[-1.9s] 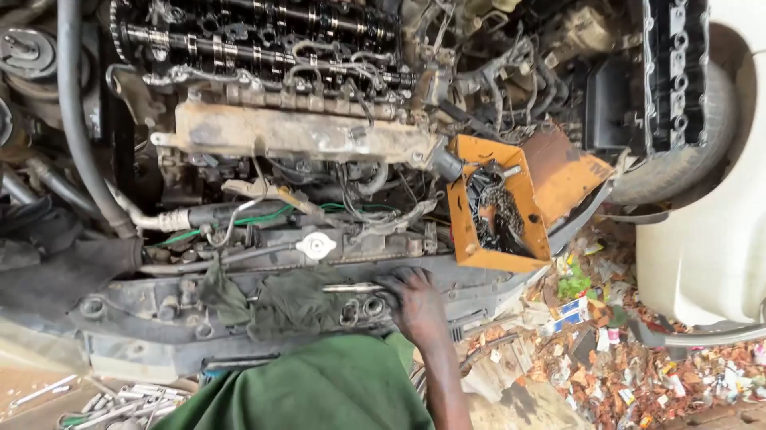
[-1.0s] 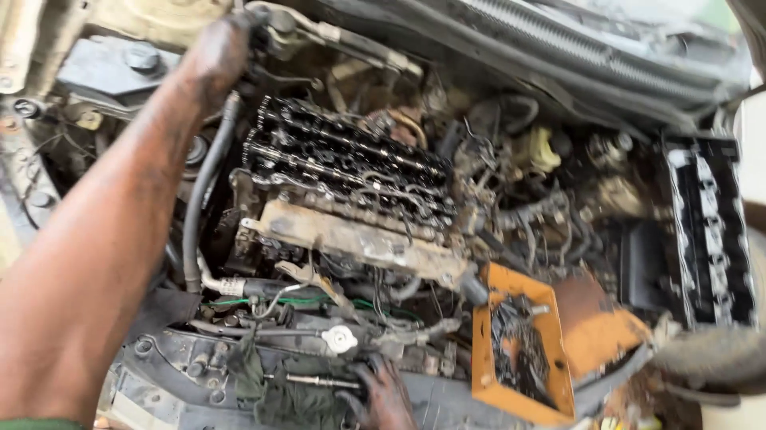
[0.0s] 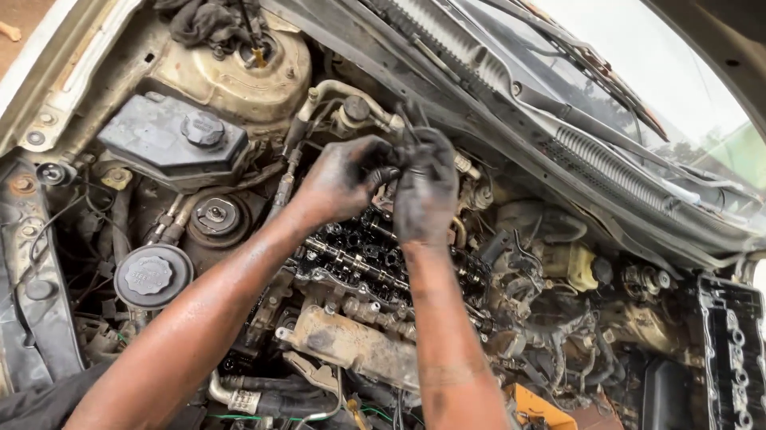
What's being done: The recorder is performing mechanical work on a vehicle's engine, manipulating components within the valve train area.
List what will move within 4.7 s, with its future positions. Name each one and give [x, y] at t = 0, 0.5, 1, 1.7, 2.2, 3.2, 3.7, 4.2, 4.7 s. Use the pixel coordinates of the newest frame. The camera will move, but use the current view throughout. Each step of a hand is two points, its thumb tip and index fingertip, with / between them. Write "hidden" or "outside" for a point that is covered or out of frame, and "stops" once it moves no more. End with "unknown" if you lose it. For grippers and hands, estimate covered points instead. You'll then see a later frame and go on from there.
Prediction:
T-handle socket wrench: [402, 141] [394, 139] [400, 140] [399, 155] [387, 136] [381, 167] [384, 193] [373, 127] [391, 142]
left hand: [387, 172]/[392, 152] [382, 167]/[387, 163] [383, 173]/[389, 172] [395, 173]/[399, 161] [381, 166]/[385, 158] [390, 190]/[383, 168] [367, 214]/[385, 190] [367, 152]/[376, 127] [366, 162]/[388, 127]
right hand: [399, 151]/[398, 130] [398, 146]/[384, 137] [414, 154]/[409, 149] [409, 130]/[405, 130] [422, 181]/[409, 179] [326, 225]/[348, 218] [330, 221]/[353, 218] [338, 220]/[350, 215] [370, 212]/[379, 213]

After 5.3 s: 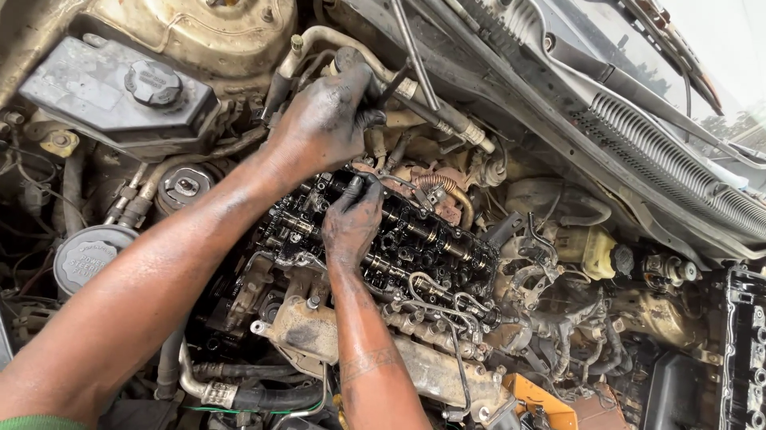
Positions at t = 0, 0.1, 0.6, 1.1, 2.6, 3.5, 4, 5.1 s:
T-handle socket wrench: [387, 93] [394, 95] [409, 110] [375, 116] [411, 94] [402, 100] [400, 84] [398, 89]
left hand: [373, 120]/[367, 105] [378, 123]/[367, 101] [377, 137]/[395, 120] [373, 135]/[396, 104] [392, 118]/[402, 87] [400, 122]/[410, 105] [393, 118]/[413, 102] [387, 105]/[405, 83]
right hand: [357, 180]/[361, 178] [357, 181]/[359, 178] [462, 62]/[486, 57] [394, 50]/[439, 40] [337, 192]/[345, 182] [414, 72]/[408, 68] [420, 55]/[415, 61] [400, 39]/[390, 56]

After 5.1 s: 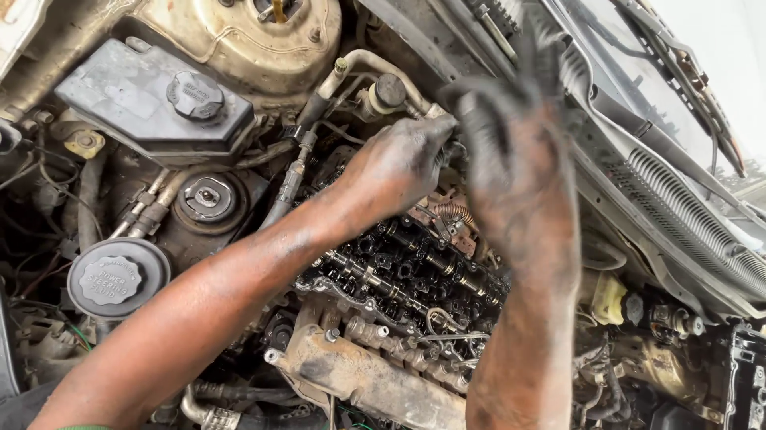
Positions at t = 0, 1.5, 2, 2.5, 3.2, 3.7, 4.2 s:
T-handle socket wrench: [455, 134] [448, 127] [444, 125] [452, 127] [458, 143] [450, 125] [436, 132]
left hand: [434, 144]/[454, 124] [408, 165]/[435, 120] [410, 155]/[435, 112] [411, 156]/[446, 123] [424, 161]/[451, 143] [428, 149]/[439, 148] [433, 159]/[431, 132]
right hand: [485, 99]/[455, 102] [391, 195]/[399, 181] [419, 177]/[417, 170] [540, 140]/[521, 120] [537, 128]/[548, 63] [517, 159]/[515, 120] [352, 208]/[368, 191]

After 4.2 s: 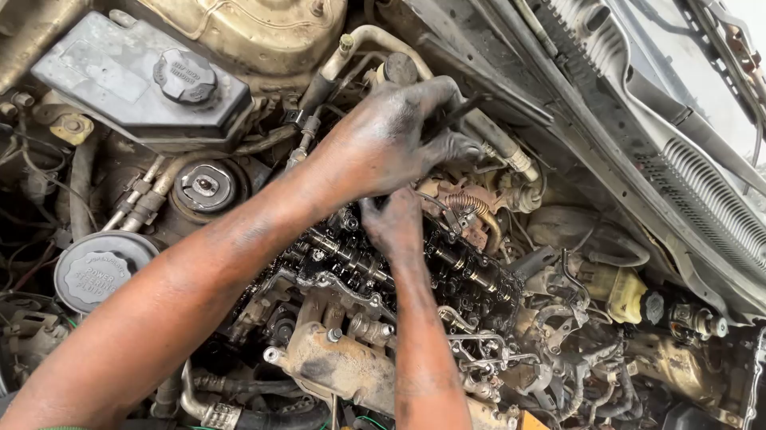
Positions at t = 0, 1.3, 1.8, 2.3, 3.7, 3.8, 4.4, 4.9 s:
T-handle socket wrench: [455, 116] [396, 90] [258, 202] [19, 314] [170, 359] [172, 356] [236, 369] [198, 382]
camshaft bearing cap with bolts: hidden hidden [366, 187] [364, 186] [359, 179] [361, 177] [360, 167] [367, 168]
left hand: [453, 146]/[452, 116] [377, 151]/[391, 116] [291, 217]/[306, 206] [194, 344]/[196, 325] [256, 348]/[263, 333] [252, 347]/[261, 333] [283, 413]/[290, 390] [252, 418]/[270, 392]
right hand: [362, 195]/[379, 177] [370, 186]/[376, 169] [365, 185]/[365, 171] [344, 199]/[365, 164] [358, 172]/[366, 191] [365, 174]/[367, 191] [367, 166]/[378, 164] [371, 170]/[371, 184]

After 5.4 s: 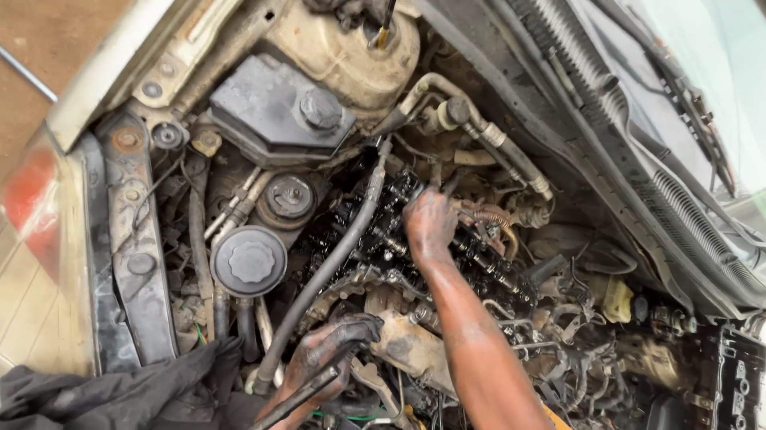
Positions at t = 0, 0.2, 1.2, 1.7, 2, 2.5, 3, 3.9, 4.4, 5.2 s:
T-handle socket wrench: [309, 387] [305, 396] [285, 377] [274, 363] [267, 355] [258, 343] [287, 316] [444, 408] [445, 414] outside
camshaft bearing cap with bolts: [416, 195] [420, 194] [414, 195] [409, 182] [406, 180] [434, 205] [485, 295] outside outside outside
right hand: [422, 194]/[419, 205] [427, 191]/[417, 203] [417, 193]/[409, 202] [412, 185]/[403, 192] [415, 183]/[407, 191] [447, 190]/[443, 198] [488, 282]/[471, 279] outside outside outside

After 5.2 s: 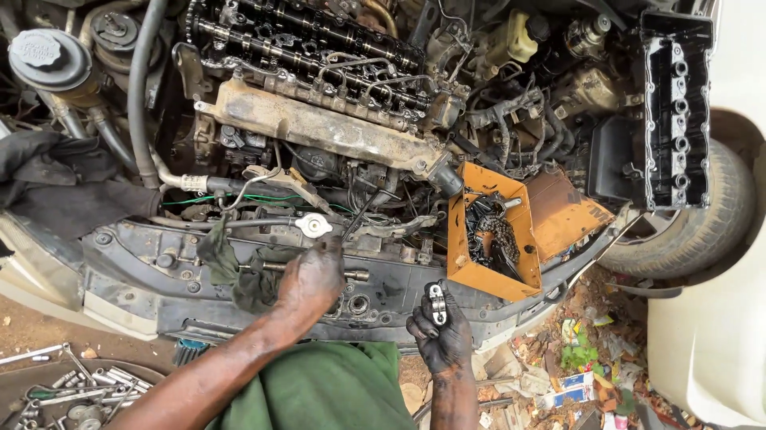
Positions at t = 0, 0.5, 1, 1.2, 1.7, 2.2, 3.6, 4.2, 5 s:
T-handle socket wrench: [359, 217] [354, 204] stops
camshaft bearing cap with bolts: [438, 305] [432, 302] [406, 292] [386, 284] [359, 286] [345, 281] [328, 272] [352, 315] [362, 313]
dark grey rag: [66, 185] [66, 185] [66, 185] [66, 185] [66, 185] [66, 185] [131, 266] [216, 272] [207, 268]
left hand: [332, 257]/[331, 247] [339, 260]/[342, 228] [380, 302]/[379, 254] [361, 313]/[370, 260] [336, 295]/[354, 255] [331, 293]/[341, 258] [137, 355]/[152, 351] [319, 302]/[325, 273] [324, 300]/[325, 274]
right hand: [446, 288]/[437, 302] [443, 284]/[434, 300] [419, 270]/[405, 275] [403, 269]/[395, 273] [397, 280]/[380, 261] [343, 309]/[360, 271] [328, 289]/[333, 259] [337, 310]/[337, 283] [351, 307]/[359, 282]

